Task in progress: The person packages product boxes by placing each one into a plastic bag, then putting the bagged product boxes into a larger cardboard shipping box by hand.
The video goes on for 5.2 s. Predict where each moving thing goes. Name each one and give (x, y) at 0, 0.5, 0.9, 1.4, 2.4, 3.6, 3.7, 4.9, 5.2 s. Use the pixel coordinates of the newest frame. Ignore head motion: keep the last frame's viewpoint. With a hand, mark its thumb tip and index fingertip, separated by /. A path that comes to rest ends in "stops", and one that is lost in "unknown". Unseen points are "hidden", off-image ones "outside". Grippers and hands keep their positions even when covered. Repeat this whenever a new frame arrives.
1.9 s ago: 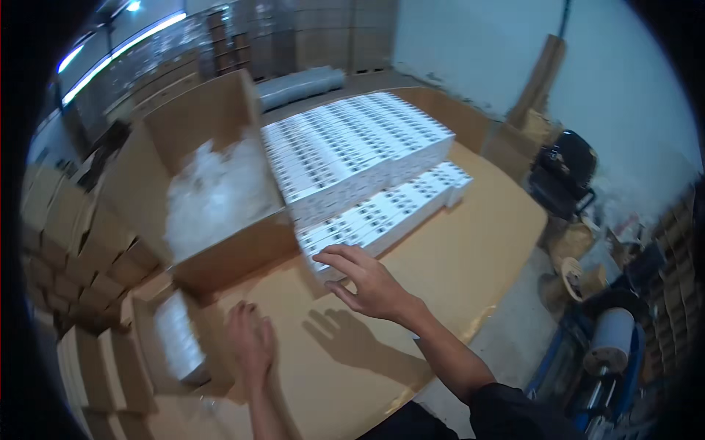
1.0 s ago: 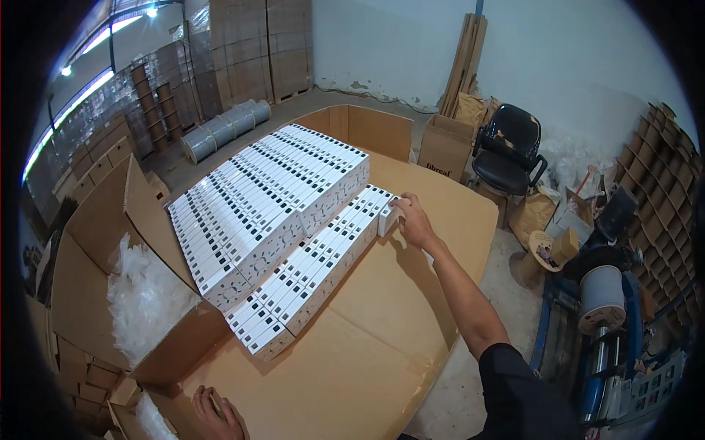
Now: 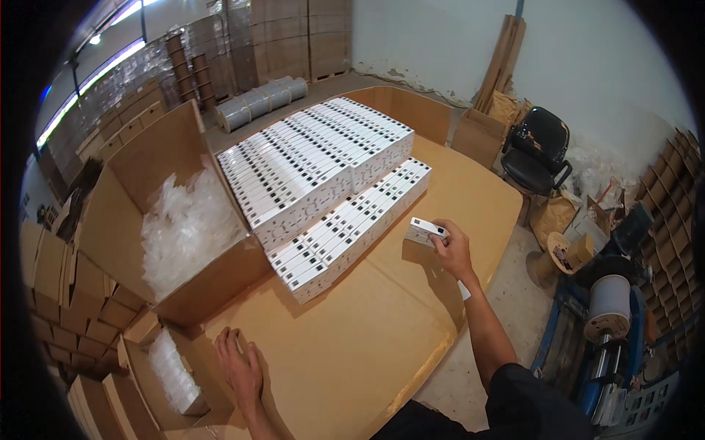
small white product box: (425, 232) (337, 296) (273, 321) (228, 337) (239, 335) stops
clear plastic bag: hidden hidden hidden hidden hidden hidden hidden (217, 319) (261, 353)
left hand: (252, 347)/(239, 333) (256, 346)/(241, 332) (256, 343)/(246, 332) (229, 336)/(235, 328) (248, 344)/(236, 333) (205, 243)/(190, 225) (207, 245)/(192, 226) (203, 329)/(204, 322) (252, 357)/(249, 352)
right hand: (434, 234)/(436, 223) (360, 289)/(361, 277) (305, 313)/(303, 300) (265, 332)/(255, 321) (273, 325)/(261, 297) (289, 316)/(283, 308) (289, 315)/(283, 308) (289, 314)/(285, 308) (282, 325)/(278, 330)

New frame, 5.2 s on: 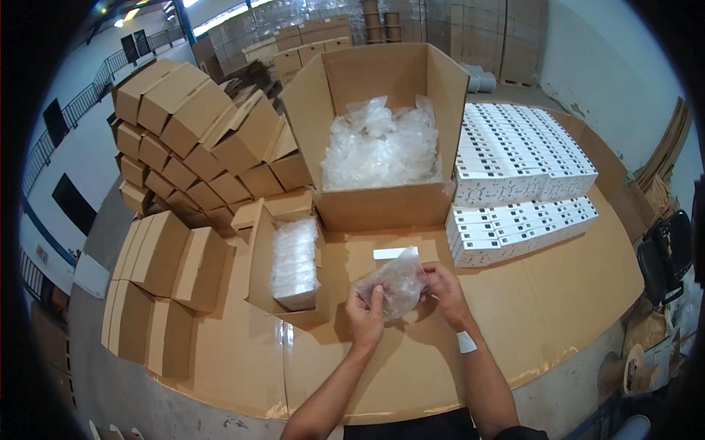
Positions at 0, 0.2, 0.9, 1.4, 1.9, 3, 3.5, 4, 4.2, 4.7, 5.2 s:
clear plastic bag: (393, 286) (389, 289) (400, 293) (404, 318) (394, 306) (398, 301) (400, 306) (398, 306) (401, 309) (398, 304) (394, 294)
left hand: (383, 284)/(381, 279) (375, 282)/(378, 282) (365, 289)/(360, 286) (393, 291)/(388, 292) (365, 282)/(368, 285) (399, 291)/(378, 278) (403, 296)/(385, 282) (400, 295)/(387, 285) (403, 298)/(389, 288) (407, 308)/(396, 295) (407, 302)/(392, 291)
right hand: (431, 272)/(422, 275) (411, 285)/(412, 284) (426, 272)/(434, 277) (407, 301)/(411, 293) (423, 277)/(431, 259) (424, 273)/(420, 276) (416, 287)/(418, 278) (417, 294)/(418, 285) (412, 295)/(414, 286) (404, 292)/(404, 282) (425, 264)/(417, 246)

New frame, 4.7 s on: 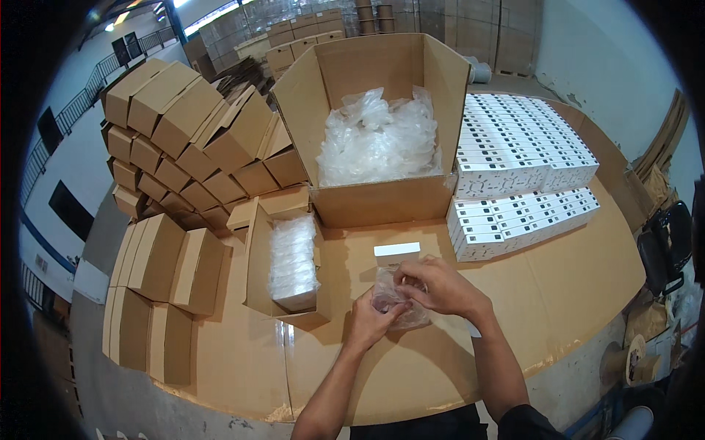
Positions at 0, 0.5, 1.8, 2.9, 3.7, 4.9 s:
small white product box: (397, 254) (396, 256) (412, 247) (404, 272) (392, 279) (395, 279)
clear plastic bag: (401, 301) (396, 291) (400, 294) (399, 294) (392, 290) (392, 280)
left hand: (411, 304)/(399, 291) (410, 299)/(394, 288) (409, 302)/(394, 288) (400, 288)/(393, 281) (364, 274)/(378, 275) (369, 270)/(375, 260)
right hand: (407, 289)/(407, 279) (428, 259)/(419, 241) (443, 249)/(451, 239) (428, 258)/(433, 253) (413, 280)/(413, 255) (418, 270)/(417, 244)

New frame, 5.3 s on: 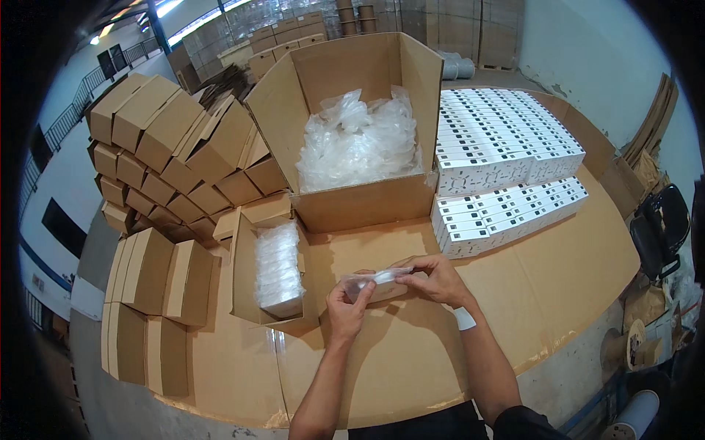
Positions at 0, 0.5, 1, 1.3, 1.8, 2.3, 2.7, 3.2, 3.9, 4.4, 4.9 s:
small white product box: (382, 285) (383, 286) (383, 285) (384, 285) (387, 279) (388, 284) (384, 284) (350, 273) (287, 293) (278, 305) (274, 312)
clear plastic bag: (377, 284) (378, 284) (378, 282) (377, 284) (382, 277) (385, 284) (379, 285) (341, 274) (281, 293) (273, 304) (271, 310)
left hand: (376, 283)/(374, 276) (367, 276)/(362, 275) (366, 274)/(358, 274) (366, 275)/(357, 273) (385, 292)/(379, 280) (378, 287)/(373, 274) (377, 298)/(357, 277) (377, 361)/(359, 335) (377, 364)/(367, 345) stops
right hand: (401, 278)/(395, 273) (402, 269)/(404, 268) (400, 285)/(391, 273) (399, 286)/(393, 272) (400, 280)/(396, 269) (402, 283)/(397, 265) (406, 280)/(399, 267) (379, 276)/(374, 258) (324, 298)/(317, 280) (315, 307)/(299, 295) (310, 317)/(290, 307)

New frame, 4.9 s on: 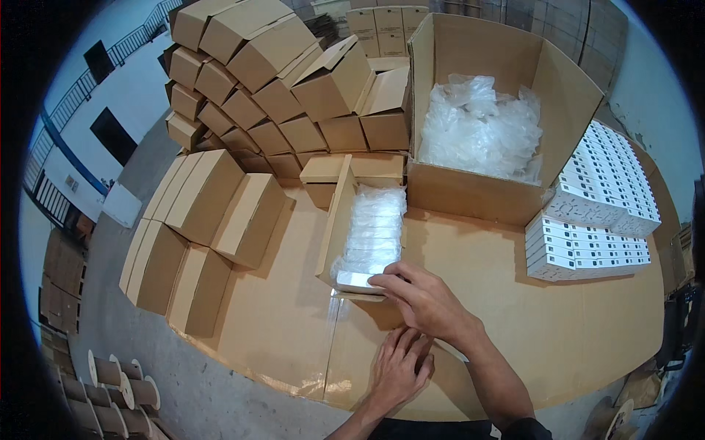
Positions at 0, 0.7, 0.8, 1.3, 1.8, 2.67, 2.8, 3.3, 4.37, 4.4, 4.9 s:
small white product box: (556, 272) (556, 272) (556, 272) (556, 272) (553, 270) (545, 285) (539, 282) (495, 266) (476, 259) stops
left hand: (434, 358)/(429, 337) (434, 354)/(428, 334) (436, 349)/(431, 326) (456, 298)/(458, 277) (459, 280)/(461, 260) (466, 284)/(469, 267) (471, 282)/(474, 268) (468, 260)/(470, 254) (454, 267)/(452, 248) (454, 267)/(452, 249) (453, 274)/(452, 256)
right hand: (394, 295)/(378, 280) (400, 306)/(379, 288) (405, 307)/(386, 288) (488, 293)/(486, 269) (553, 286)/(563, 260) (547, 299)/(552, 280) (543, 299)/(549, 279) (498, 277)/(502, 260) (489, 274)/(503, 264) stops

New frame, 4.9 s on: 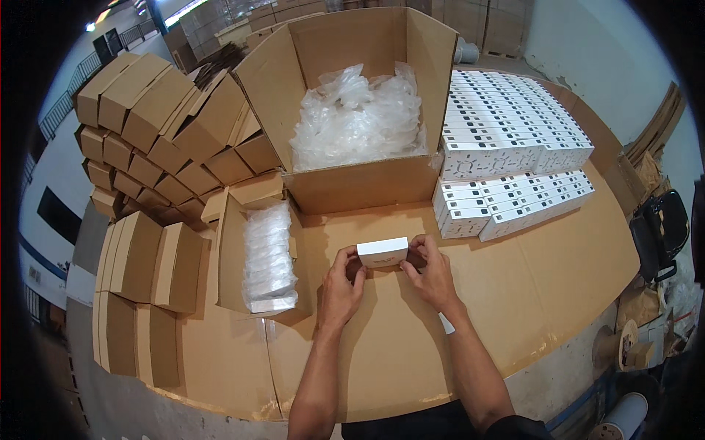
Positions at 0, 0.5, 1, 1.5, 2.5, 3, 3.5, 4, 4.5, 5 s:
clear plastic bag: hidden hidden hidden (354, 95) (345, 79) (333, 39) (342, 45) (385, 269) (391, 278) (388, 275)
left hand: (365, 268)/(359, 251) (360, 205)/(354, 187) (349, 92)/(344, 89) (351, 93)/(320, 92) (330, 75)/(326, 73) (322, 45)/(318, 50) (308, 61)/(307, 62) (357, 252)/(357, 247) (382, 274)/(378, 270) (360, 264)/(360, 266)
right hand: (407, 263)/(415, 244) (422, 259)/(426, 243) (424, 262)/(426, 252) (423, 265)/(424, 256) (420, 261)/(419, 256) (419, 259)/(419, 254) (422, 253)/(422, 246) (435, 246)/(434, 238) (412, 268)/(413, 256) (420, 259)/(419, 251)

